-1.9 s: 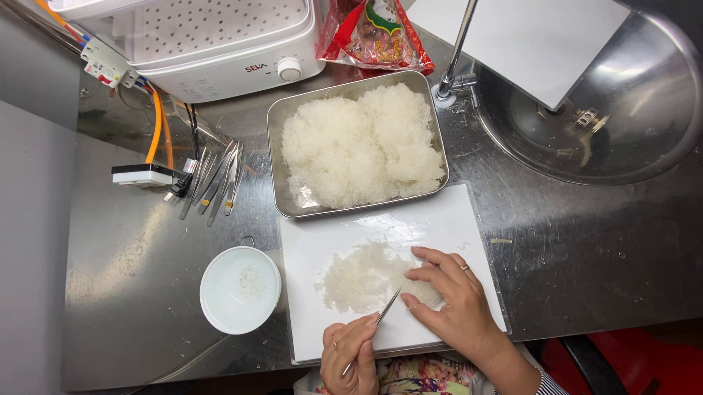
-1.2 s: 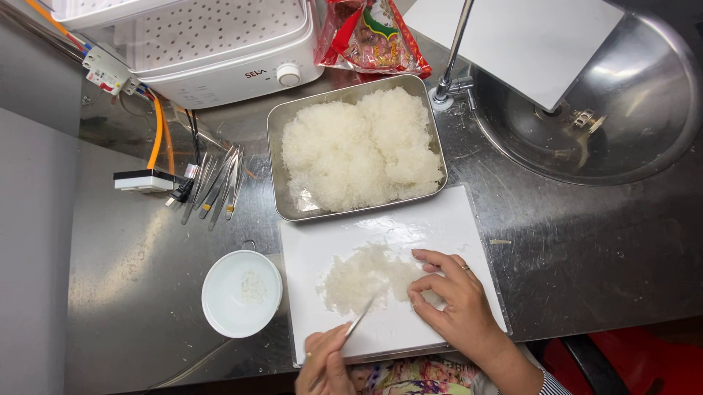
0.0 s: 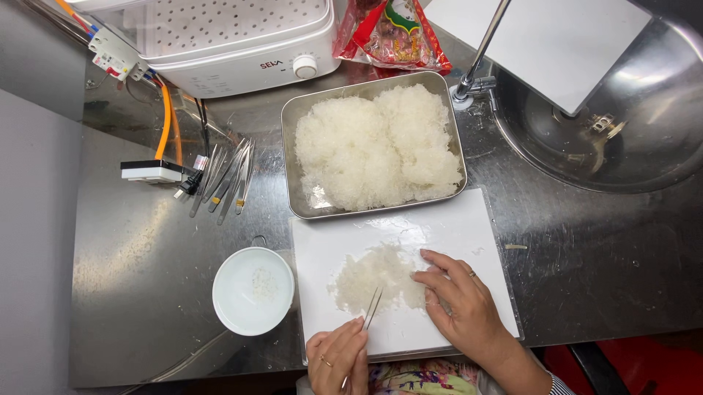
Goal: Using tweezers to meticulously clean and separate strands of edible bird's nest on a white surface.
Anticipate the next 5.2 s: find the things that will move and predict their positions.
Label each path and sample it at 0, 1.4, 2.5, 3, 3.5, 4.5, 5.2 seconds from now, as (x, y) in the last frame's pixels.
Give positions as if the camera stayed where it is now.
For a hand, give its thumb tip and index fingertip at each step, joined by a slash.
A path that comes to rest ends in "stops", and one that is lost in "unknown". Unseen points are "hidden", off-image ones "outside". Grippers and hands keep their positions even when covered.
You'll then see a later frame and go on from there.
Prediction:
steel tweezers: (368, 318) (395, 311) (387, 319) (346, 328) (297, 339) (383, 309) (384, 307)
left hand: (362, 346)/(368, 333) (388, 335)/(395, 325) (374, 347)/(381, 332) (322, 361)/(332, 341) (301, 371)/(300, 357) (376, 335)/(382, 323) (378, 331)/(384, 320)
right hand: (429, 289)/(416, 276) (422, 291)/(420, 285) (413, 292)/(411, 292) (416, 292)/(422, 296) (408, 299)/(398, 288) (411, 292)/(405, 278) (411, 292)/(406, 280)

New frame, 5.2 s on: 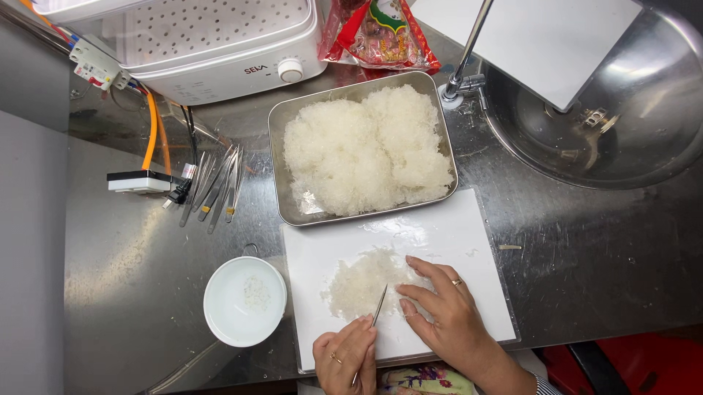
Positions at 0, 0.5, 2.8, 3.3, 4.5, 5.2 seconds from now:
steel tweezers: (376, 316) (380, 325) (258, 337) (385, 336) (240, 346) (356, 320)
left hand: (370, 342)/(376, 330) (369, 358)/(374, 343) (271, 375)/(264, 360) (371, 371)/(377, 357) (247, 387)/(242, 368) (353, 349)/(358, 335)
right hand: (403, 299)/(398, 287) (401, 303)/(400, 278) (407, 300)/(406, 301) (404, 304)/(405, 309) (406, 307)/(398, 300) (396, 308)/(398, 308)

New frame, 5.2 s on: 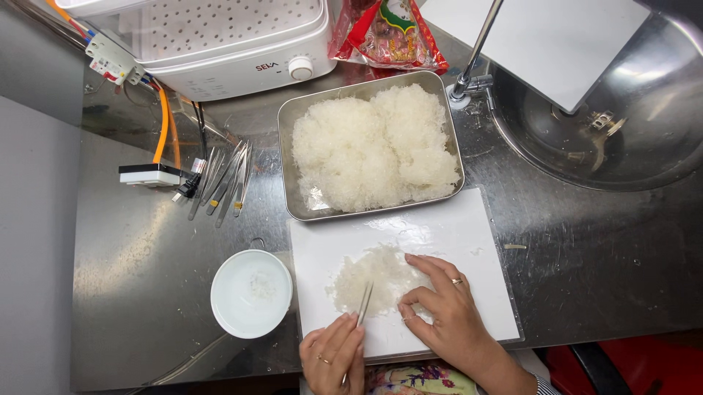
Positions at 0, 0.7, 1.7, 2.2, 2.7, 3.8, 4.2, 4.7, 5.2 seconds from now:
steel tweezers: (361, 314) (381, 318) (376, 334) (376, 333) (374, 335) (369, 344) (369, 340) (367, 339) (330, 342)
left hand: (358, 342)/(364, 329) (386, 343)/(384, 334) (367, 371)/(369, 351) (366, 369)/(370, 350) (362, 368)/(366, 350) (350, 368)/(361, 352) (345, 366)/(358, 351) (346, 367)/(357, 350) (315, 371)/(323, 346)
right hand: (401, 304)/(403, 304) (431, 316)/(438, 269) (402, 301)/(410, 264) (402, 301)/(411, 264) (402, 301)/(411, 264) (391, 322)/(382, 310) (395, 313)/(394, 318) (391, 316)/(390, 311) (400, 305)/(400, 306)

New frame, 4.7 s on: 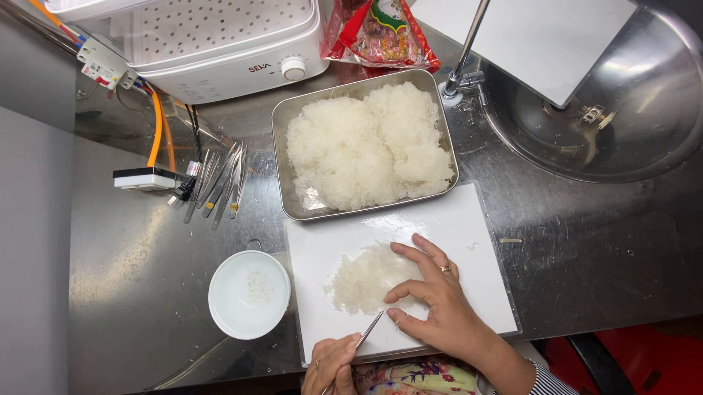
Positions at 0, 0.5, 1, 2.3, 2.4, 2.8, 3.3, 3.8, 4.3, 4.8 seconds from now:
steel tweezers: (365, 336) (328, 341) (287, 344) (364, 322) (364, 323) (364, 322) (364, 321) (366, 325) (370, 327) (371, 329)
left hand: (344, 364)/(355, 346) (314, 369)/(321, 344) (291, 382)/(289, 366) (357, 355)/(362, 340) (357, 355)/(362, 339) (356, 356)/(361, 340) (359, 354)/(364, 339) (356, 358)/(363, 342) (355, 359)/(363, 344) (350, 352)/(362, 338)
right hand: (389, 312)/(387, 307) (397, 301)/(397, 301) (391, 299)/(386, 283) (392, 298)/(391, 285) (392, 298)/(391, 285) (392, 297)/(391, 283) (392, 297)/(391, 283) (390, 301)/(386, 287) (395, 296)/(392, 298) (392, 308)/(391, 302)

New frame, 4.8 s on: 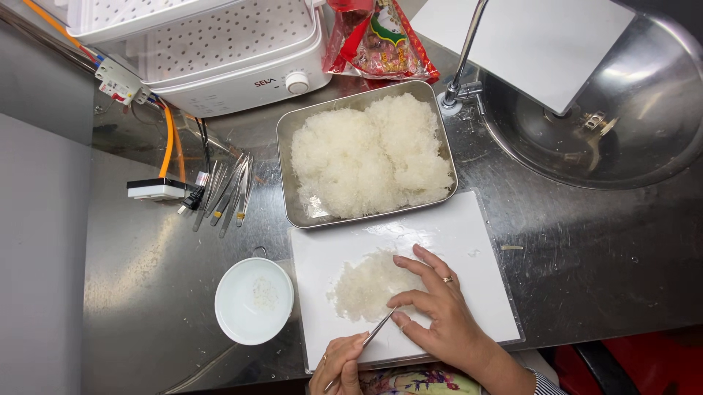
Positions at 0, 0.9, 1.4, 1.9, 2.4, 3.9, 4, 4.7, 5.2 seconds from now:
steel tweezers: (371, 335) (253, 348) (357, 336) (356, 334) (366, 342) (356, 318) (345, 317) (363, 324) (363, 317)
left hand: (350, 358)/(363, 344) (257, 382)/(253, 368) (351, 372)/(353, 353) (349, 369)/(353, 352) (342, 365)/(357, 352) (351, 343)/(357, 331) (342, 342)/(347, 329) (356, 352)/(360, 339) (360, 345)/(363, 331)
right hand: (392, 314)/(391, 308) (394, 306)/(389, 293) (389, 311)/(382, 294) (390, 309)/(384, 292) (386, 319)/(382, 305) (392, 310)/(398, 312) (392, 310)/(393, 305) stops

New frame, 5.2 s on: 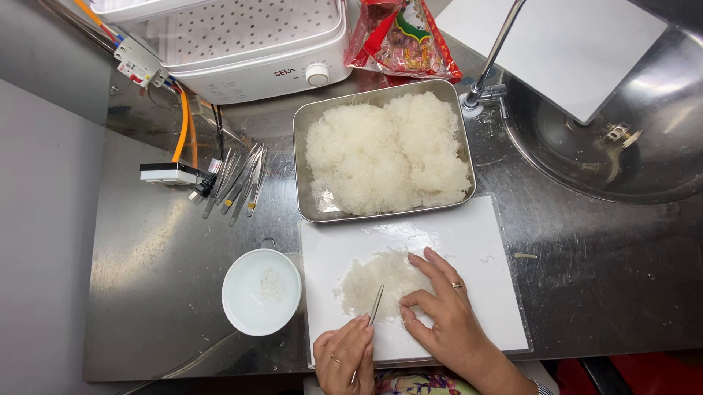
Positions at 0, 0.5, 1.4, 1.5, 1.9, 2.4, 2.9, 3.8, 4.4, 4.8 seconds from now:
steel tweezers: (372, 315) (372, 312) (264, 334) (250, 337) (370, 326) (370, 319) (371, 319) (378, 331) (258, 339) (380, 332)
left hand: (369, 344)/(372, 329) (366, 341)/(371, 327) (268, 373)/(264, 358) (258, 373)/(252, 359) (364, 360)/(367, 345) (362, 350)/(368, 337) (363, 348)/(370, 335) (358, 356)/(367, 344) (258, 375)/(255, 362) (374, 363)/(377, 350)
right hand: (403, 306)/(403, 306) (404, 306)/(404, 307) (405, 308)/(397, 298) (400, 311)/(390, 291) (409, 299)/(406, 292) (411, 300)/(410, 298) (412, 299)/(410, 299) (406, 302)/(406, 303) (394, 318)/(390, 301) (412, 299)/(406, 295)

